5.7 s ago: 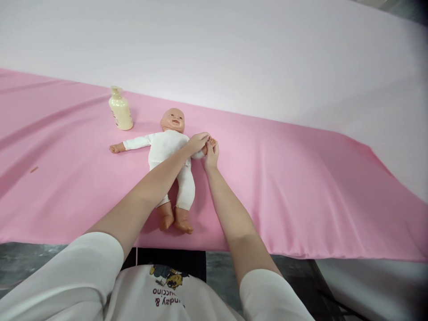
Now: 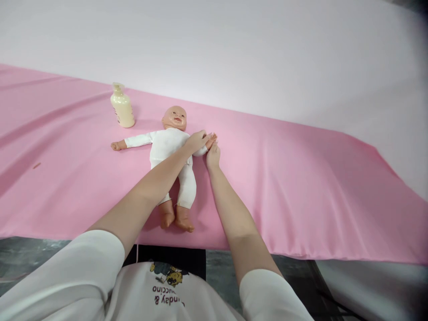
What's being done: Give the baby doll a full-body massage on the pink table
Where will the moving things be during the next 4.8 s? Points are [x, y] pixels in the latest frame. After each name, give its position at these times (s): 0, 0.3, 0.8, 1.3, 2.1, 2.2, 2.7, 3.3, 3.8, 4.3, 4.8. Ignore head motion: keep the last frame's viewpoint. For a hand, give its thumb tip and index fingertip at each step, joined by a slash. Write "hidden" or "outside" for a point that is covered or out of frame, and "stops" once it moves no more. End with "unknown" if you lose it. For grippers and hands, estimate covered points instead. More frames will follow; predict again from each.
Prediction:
left hand: [211, 135]/[206, 140] [214, 139]/[207, 142] [207, 135]/[211, 134] [209, 147]/[221, 142] [153, 148]/[157, 147] [155, 150]/[157, 146] [160, 153]/[154, 145] [155, 148]/[142, 133] [155, 151]/[155, 149] [160, 157]/[157, 153] [163, 155]/[159, 148]
right hand: [217, 138]/[208, 135] [215, 138]/[205, 137] [210, 137]/[203, 141] [222, 139]/[217, 137] [227, 143]/[220, 146] [225, 144]/[219, 146] [214, 146]/[211, 146] [214, 146]/[214, 145] [192, 140]/[189, 140] [151, 159]/[150, 152] [154, 157]/[151, 150]

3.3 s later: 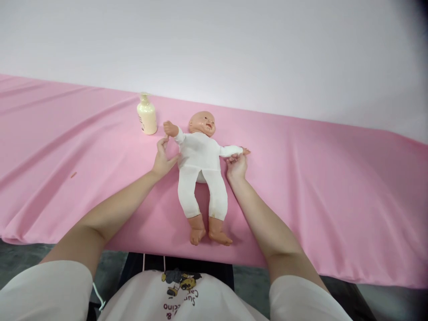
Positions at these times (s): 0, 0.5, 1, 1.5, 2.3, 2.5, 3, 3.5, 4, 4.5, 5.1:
left hand: [181, 154]/[168, 140] [180, 158]/[181, 156] [185, 163]/[182, 159] [188, 162]/[184, 154] [188, 162]/[184, 157] [187, 163]/[184, 157] [187, 162]/[183, 160] [183, 162]/[183, 160] [180, 155]/[183, 156] [176, 150]/[180, 147] [185, 163]/[187, 153]
right hand: [240, 151]/[240, 150] [222, 147]/[219, 147] [178, 167]/[177, 159] [182, 165]/[178, 157] [180, 167]/[180, 159] [180, 167]/[178, 159] [183, 163]/[181, 158] [183, 163]/[182, 157] [183, 166]/[177, 156] [177, 169]/[182, 169] [184, 159]/[189, 166]

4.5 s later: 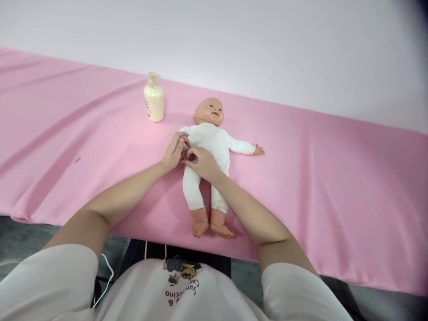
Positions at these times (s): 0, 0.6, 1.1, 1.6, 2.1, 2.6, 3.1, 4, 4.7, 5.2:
left hand: [183, 139]/[188, 137] [192, 154]/[195, 144] [190, 153]/[192, 150] [191, 154]/[193, 145] [191, 151]/[190, 145] [189, 152]/[192, 149] [190, 145]/[187, 145] [190, 145]/[192, 146] [187, 143]/[187, 152] [192, 150]/[196, 146]
right hand: [182, 159]/[188, 160] [191, 149]/[196, 157] [188, 153]/[192, 159] stops

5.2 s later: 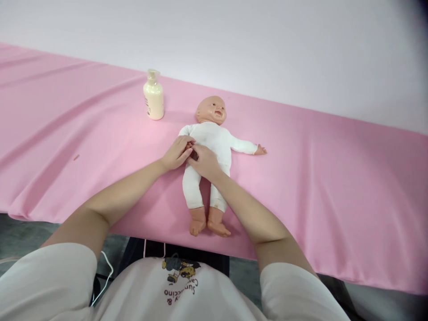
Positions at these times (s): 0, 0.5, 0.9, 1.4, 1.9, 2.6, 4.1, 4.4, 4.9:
left hand: [191, 149]/[196, 144] [189, 146]/[187, 151] [182, 141]/[184, 135] [155, 125]/[158, 126] [150, 127]/[155, 127] [166, 130]/[171, 132] [195, 208]/[209, 208] [192, 201]/[208, 198] [197, 233]/[204, 219]
right hand: [188, 155]/[189, 156] [188, 154]/[190, 159] [187, 154]/[187, 158] [187, 154]/[187, 158] [187, 155]/[187, 159] [194, 203]/[183, 185] [207, 189]/[194, 180] [207, 200]/[201, 183] [201, 209]/[195, 201]

